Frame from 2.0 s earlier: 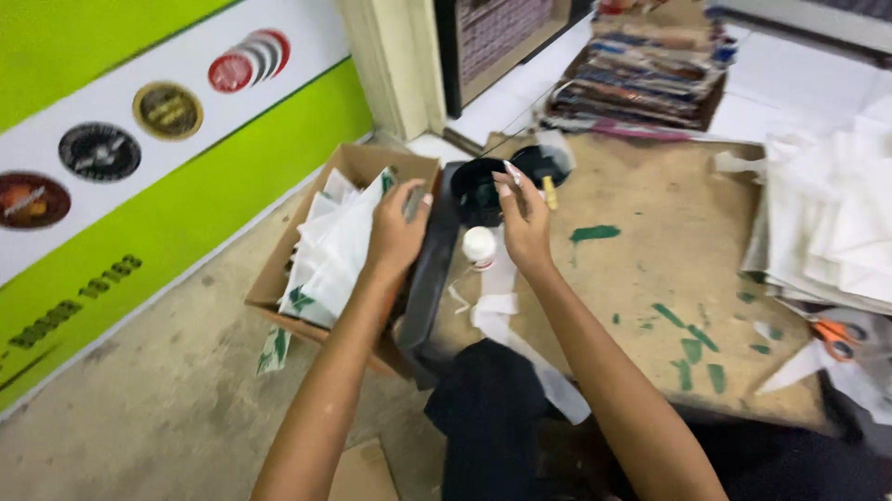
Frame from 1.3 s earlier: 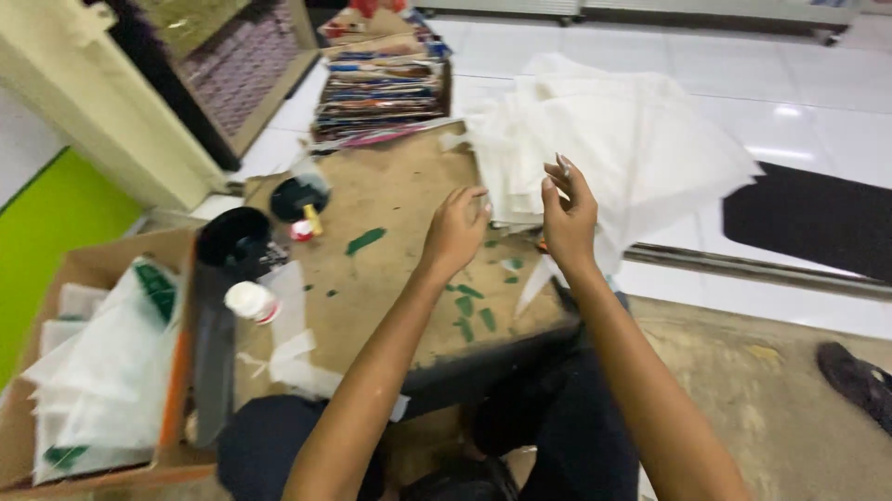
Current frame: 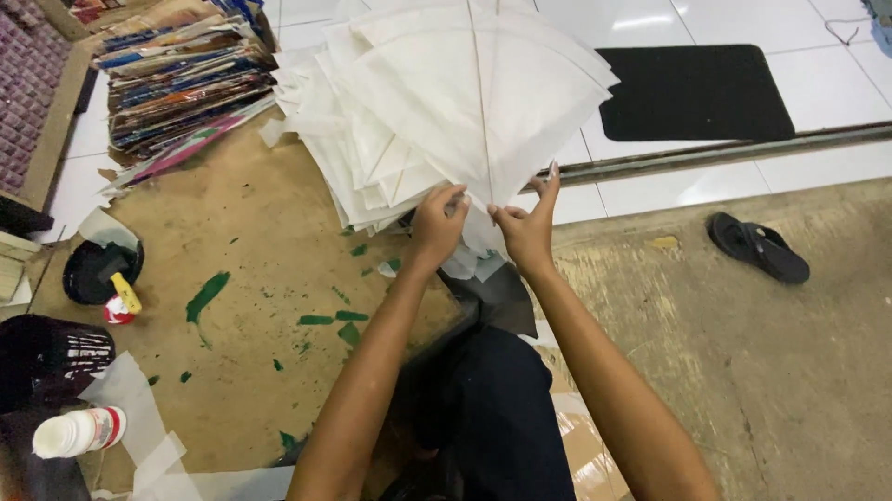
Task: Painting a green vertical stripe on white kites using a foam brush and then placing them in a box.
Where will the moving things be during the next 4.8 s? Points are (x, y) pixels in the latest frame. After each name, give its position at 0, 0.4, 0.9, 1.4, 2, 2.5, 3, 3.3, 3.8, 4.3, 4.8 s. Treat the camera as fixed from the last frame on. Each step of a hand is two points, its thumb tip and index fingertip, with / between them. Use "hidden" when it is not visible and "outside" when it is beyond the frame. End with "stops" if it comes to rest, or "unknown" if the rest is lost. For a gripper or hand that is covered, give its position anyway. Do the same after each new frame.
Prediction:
white diamond kite: (482, 86) (459, 90) (306, 127) (160, 228) (215, 294) (221, 313) (259, 336) (268, 329) (270, 324) (269, 325) (274, 319)
left hand: (466, 196)/(466, 187) (459, 175)/(463, 164) (315, 222)/(306, 207) (191, 320)/(181, 306) (229, 376)/(228, 368) (219, 391)/(214, 384) (234, 424)/(232, 412) (252, 429)/(248, 408) (234, 398)/(231, 379) (152, 364)/(161, 345) (72, 342)/(70, 325)
right hand: (491, 206)/(556, 164) (489, 193)/(563, 139) (364, 247)/(424, 180) (246, 349)/(283, 274) (270, 413)/(269, 341) (283, 369)/(312, 305) (334, 348)/(367, 289) (351, 337)/(350, 281) (317, 326)/(309, 286) (241, 320)/(226, 285) (145, 325)/(133, 295)

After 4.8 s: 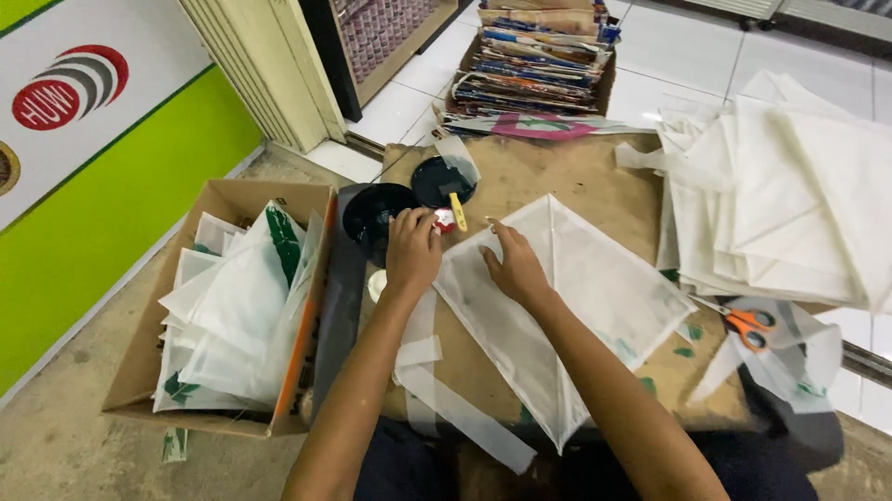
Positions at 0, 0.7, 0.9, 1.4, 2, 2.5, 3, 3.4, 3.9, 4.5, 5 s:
yellow-handled foam brush: (456, 206) (453, 193) (460, 182) (456, 189) (451, 175) (467, 167) (496, 151) (569, 195) (621, 236) (594, 222) (566, 212)
left hand: (436, 230)/(437, 217) (407, 204)/(407, 193) (404, 202)/(403, 192) (404, 200)/(404, 190) (398, 199)/(398, 190) (403, 200)/(402, 190) (409, 218)/(408, 205) (469, 268)/(468, 254) (501, 300)/(498, 286) (540, 311)/(542, 287) (545, 290)/(530, 254)
right hand: (480, 249)/(488, 223) (458, 219)/(456, 203) (465, 189)/(468, 188) (457, 188)/(465, 195) (455, 168)/(457, 181) (472, 154)/(479, 172) (521, 166)/(511, 158) (576, 208)/(574, 191) (621, 260)/(627, 230) (586, 241)/(591, 218) (561, 233)/(563, 214)

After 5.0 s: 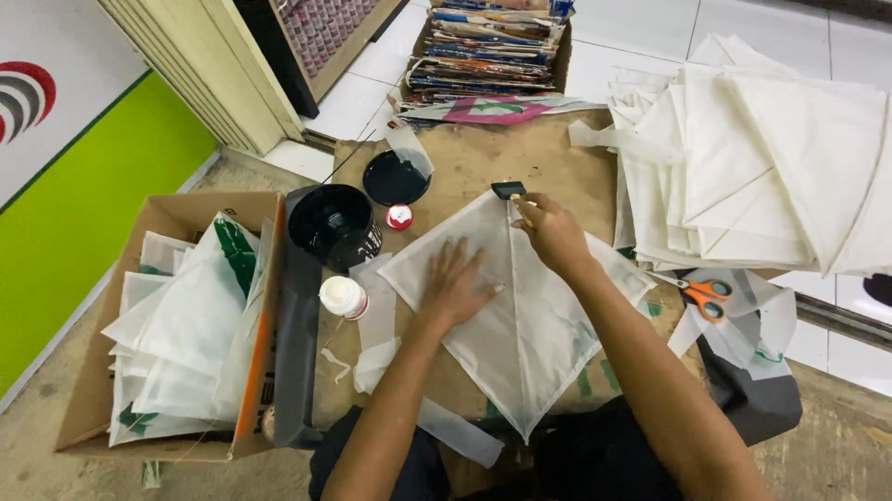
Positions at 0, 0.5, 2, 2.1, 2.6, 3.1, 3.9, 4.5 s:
yellow-handled foam brush: (517, 202) (513, 204) (509, 206) (509, 205) (502, 199) (494, 197) (498, 211) (503, 212)
left hand: (499, 285)/(484, 249) (502, 294)/(477, 249) (513, 289)/(479, 249) (512, 290)/(479, 250) (476, 274)/(456, 234) (486, 292)/(460, 243) (487, 292)/(461, 243) (487, 284)/(461, 243)
right hand: (515, 224)/(515, 204) (514, 225)/(510, 205) (506, 228)/(505, 211) (506, 230)/(504, 211) (505, 210)/(509, 201) (505, 202)/(508, 199) (503, 222)/(506, 219) (510, 209)/(506, 200)

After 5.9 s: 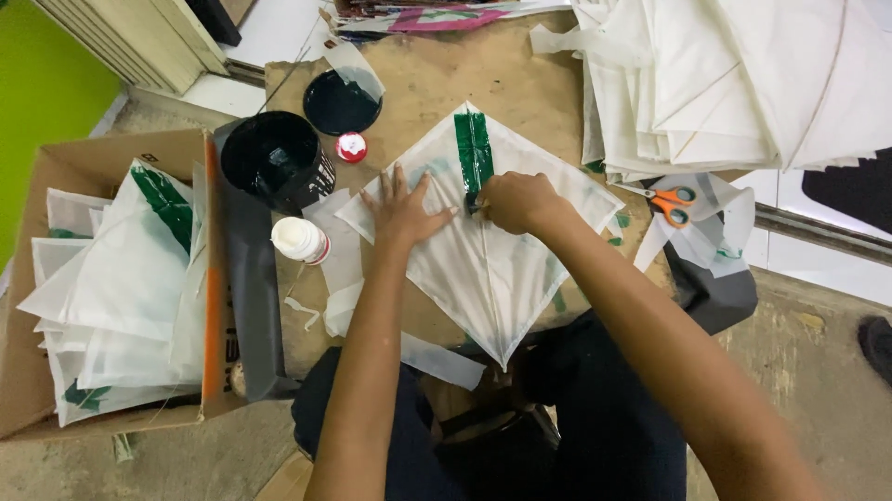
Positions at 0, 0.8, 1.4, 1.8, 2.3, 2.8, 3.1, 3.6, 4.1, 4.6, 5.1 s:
yellow-handled foam brush: (475, 205) (486, 241) (485, 263) (492, 286) (502, 318) (499, 327) (506, 368) (533, 441) (509, 318) (501, 364) (508, 367)
left hand: (454, 210)/(426, 173) (454, 226)/(456, 200) (456, 249)/(461, 231) (453, 248)/(461, 227) (450, 245)/(456, 225) (456, 300)/(460, 281) (456, 298)/(463, 279) (454, 288)/(464, 275) (438, 267)/(450, 251) (457, 271)/(459, 249) (448, 264)/(458, 248)
right hand: (487, 213)/(486, 204) (483, 258)/(488, 254) (488, 270)/(494, 267) (494, 303)/(494, 300) (503, 334)/(496, 332) (499, 339)/(493, 338) (502, 379)/(497, 376) (556, 419)/(541, 404) (504, 325)/(498, 308) (497, 394)/(493, 379) (516, 385)/(504, 362)

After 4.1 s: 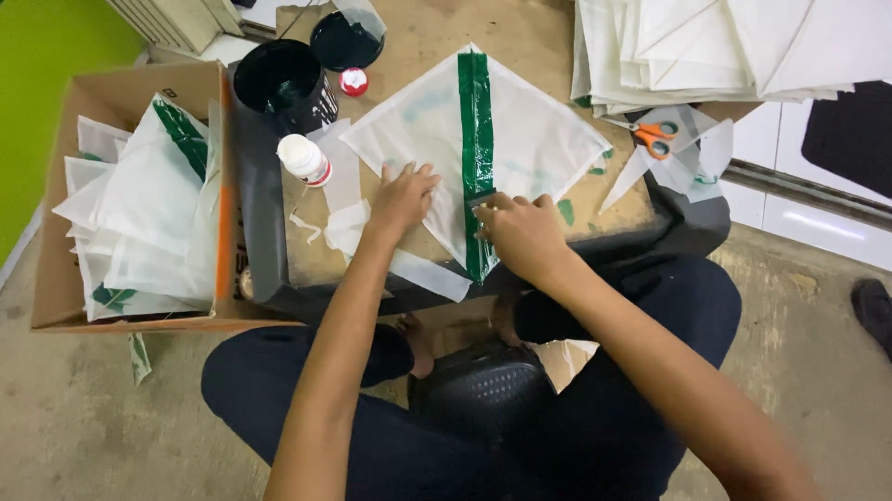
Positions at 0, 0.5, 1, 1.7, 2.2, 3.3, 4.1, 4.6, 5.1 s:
white diamond kite: (477, 156) (477, 156) (477, 156) (477, 156) (477, 156) (477, 156) (472, 117) (406, 37) (24, 38)
yellow-handled foam brush: (482, 206) (477, 259) (476, 238) (405, 52) (356, 30) (364, 57) stops
left hand: (429, 194)/(441, 180) (447, 198)/(449, 179) (438, 190)/(448, 177) (366, 91)/(366, 81) (323, 65)/(324, 55) (442, 150)/(441, 128) (399, 80)/(366, 31) (248, 20)/(239, 15) outside
right hand: (484, 232)/(479, 217) (476, 294)/(473, 283) (488, 269)/(479, 252) (417, 86)/(409, 45) (364, 51)/(363, 11) (546, 140)/(542, 98) (580, 68)/outside (452, 65)/(459, 13) (152, 168)/(105, 122)

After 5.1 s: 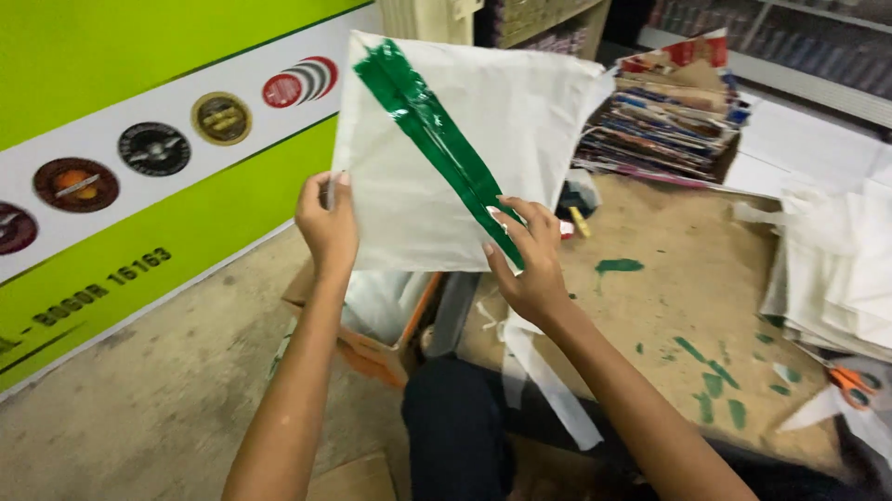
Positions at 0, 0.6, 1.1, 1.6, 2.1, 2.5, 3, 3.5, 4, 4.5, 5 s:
white diamond kite: (446, 156) (350, 163) (373, 202) (382, 219) (353, 197) (338, 220) (315, 272) (300, 301) (281, 322) (263, 377) (293, 423)
left hand: (341, 178)/(334, 175) (290, 198)/(287, 196) (316, 207)/(315, 194) (333, 218)/(330, 204) (291, 198)/(288, 180) (277, 214)/(280, 192) (245, 231)/(253, 212) (218, 259)/(227, 240) (179, 317)/(191, 303) (162, 356)/(176, 338) (267, 382)/(279, 375)
right hand: (486, 243)/(488, 213) (450, 241)/(450, 218) (470, 244)/(470, 220) (476, 249)/(474, 224) (472, 250)/(472, 225) (445, 271)/(441, 243) (443, 296)/(440, 265) (445, 300)/(437, 269) (424, 309)/(416, 281) (400, 324)/(391, 297) (404, 330)/(395, 304)

